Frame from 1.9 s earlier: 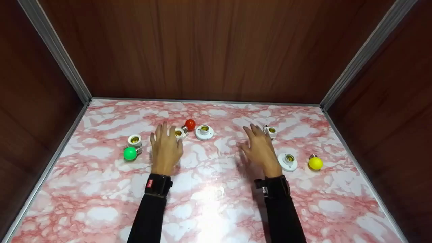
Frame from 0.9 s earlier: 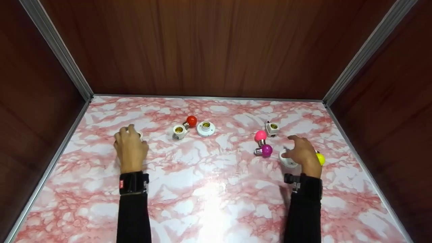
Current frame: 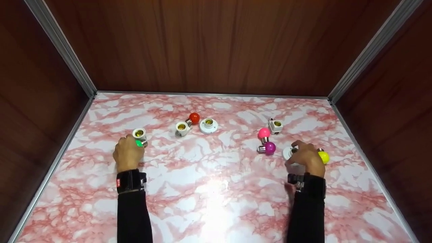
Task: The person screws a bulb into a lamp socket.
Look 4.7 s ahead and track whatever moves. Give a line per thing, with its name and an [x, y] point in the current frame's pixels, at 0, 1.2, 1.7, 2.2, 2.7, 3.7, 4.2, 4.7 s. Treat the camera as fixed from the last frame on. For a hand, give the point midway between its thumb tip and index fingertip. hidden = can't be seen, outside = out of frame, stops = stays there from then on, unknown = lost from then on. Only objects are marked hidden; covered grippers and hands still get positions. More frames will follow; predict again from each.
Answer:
green bulb: [139, 143] [150, 136] [176, 126] [178, 125] [192, 125] [211, 130] stops
round white lamp socket: [290, 153] [290, 127] [281, 123] [270, 116] [258, 119] [229, 131] stops
left hand: [141, 142] [154, 135] [181, 124] [184, 122] [199, 123] [218, 129] [219, 128] [218, 124]
right hand: [293, 153] [290, 122] [286, 121] [275, 122] [264, 116] [234, 129] stops

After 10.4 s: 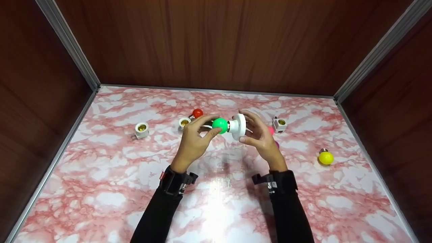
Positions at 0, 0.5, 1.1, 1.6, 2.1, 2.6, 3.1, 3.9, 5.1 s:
round white lamp socket: [238, 126] [238, 127] [237, 127] [238, 127] [237, 128] [237, 126] [237, 127] [236, 130] [233, 135]
right hand: [243, 123] [243, 122] [242, 125] [242, 124] [242, 124] [243, 124] [241, 125] [239, 127] [235, 133]

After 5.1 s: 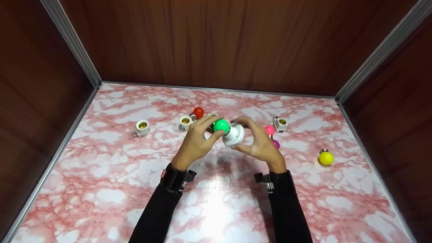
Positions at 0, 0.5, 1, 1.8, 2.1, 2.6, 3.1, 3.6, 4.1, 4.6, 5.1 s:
green bulb: [221, 127] [224, 131] [233, 129] [244, 135] [244, 138] [250, 140] stops
round white lamp socket: [234, 134] [230, 140] [236, 138] [247, 144] [246, 147] stops
white plug-in lamp socket: [142, 128] [142, 128] [142, 128] [142, 128] [142, 128] [148, 123] [148, 123] [151, 125] [165, 123] [175, 120] [185, 115]
purple bulb: [276, 144] [276, 144] [276, 144] [276, 144] [276, 144] [276, 144] [276, 144] [276, 144] [276, 144] [277, 144] [281, 129]
left hand: [227, 123] [232, 127] [212, 118] [154, 115] [151, 117] [151, 121] [149, 122] [152, 123] [168, 122] [179, 118] [186, 113]
right hand: [236, 132] [231, 135] [241, 134] [249, 141] [248, 144] [249, 146] [248, 146] [265, 142] [276, 145] [278, 144] [281, 128]

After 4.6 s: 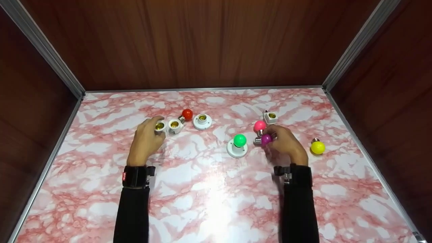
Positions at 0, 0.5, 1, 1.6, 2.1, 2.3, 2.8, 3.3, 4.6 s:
white plug-in lamp socket: [160, 127] [169, 121] [181, 120] [192, 124] [198, 125] [199, 127] [203, 127] stops
purple bulb: [265, 140] [268, 125] [261, 115] [234, 120] [222, 125] [220, 127] [220, 128] [221, 127] [218, 130]
left hand: [166, 123] [173, 117] [184, 119] [195, 121] [201, 124] [203, 125] [206, 124] [208, 125] [205, 123]
right hand: [269, 138] [270, 123] [264, 113] [237, 117] [225, 124] [222, 126] stops

